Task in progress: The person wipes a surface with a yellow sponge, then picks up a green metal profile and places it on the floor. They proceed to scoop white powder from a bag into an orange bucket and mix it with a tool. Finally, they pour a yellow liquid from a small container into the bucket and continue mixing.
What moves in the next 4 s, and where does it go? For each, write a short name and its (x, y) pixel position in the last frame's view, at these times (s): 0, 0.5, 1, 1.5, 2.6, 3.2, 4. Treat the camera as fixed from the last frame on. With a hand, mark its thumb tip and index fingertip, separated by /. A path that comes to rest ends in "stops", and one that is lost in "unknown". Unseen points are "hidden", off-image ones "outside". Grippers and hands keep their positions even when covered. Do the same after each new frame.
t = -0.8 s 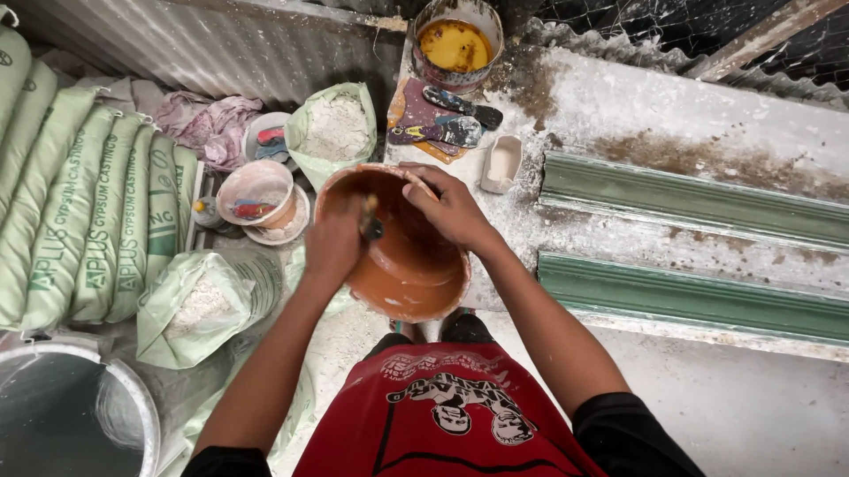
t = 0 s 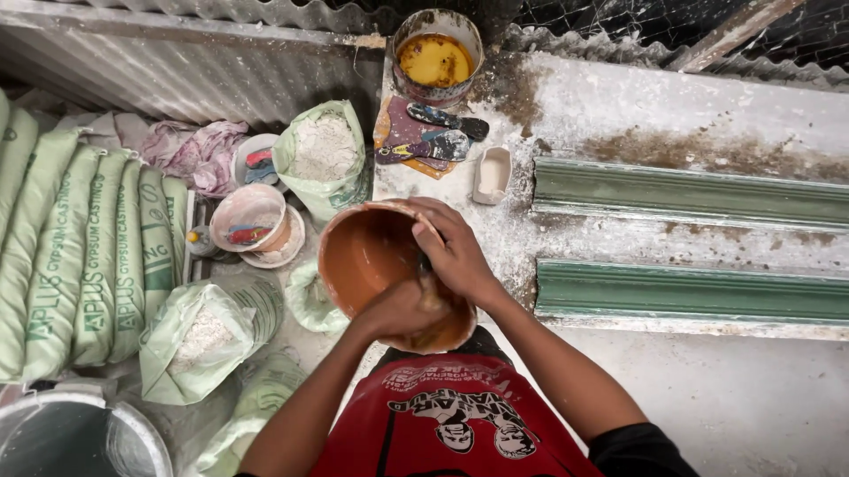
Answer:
orange plastic bucket: (395, 276) (461, 273) (558, 336) (637, 410) outside outside (721, 302)
wooden-handled paintbrush: (427, 282) (366, 120) (463, 36) (495, 30) hidden hidden hidden
left hand: (446, 309)/(434, 305) (373, 116)/(377, 123) (463, 40)/(468, 44) (526, 150)/(514, 138) outside (541, 476)/(532, 457) (724, 253)/(710, 248)
right hand: (417, 223)/(409, 205) (506, 271)/(531, 247) (591, 394)/(594, 389) outside/(640, 467) outside outside (725, 344)/(743, 336)

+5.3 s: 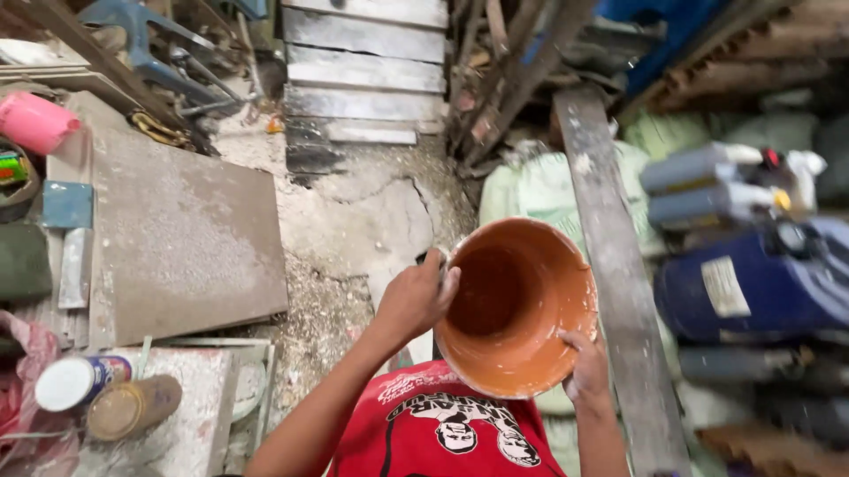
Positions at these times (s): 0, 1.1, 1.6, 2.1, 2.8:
orange plastic bucket: (515, 307) outside outside outside (323, 206)
left hand: (456, 271)/(438, 265) outside outside outside/(296, 14) (320, 179)/(336, 181)
right hand: (563, 332)/(568, 306) outside outside outside (186, 45)/(183, 58)

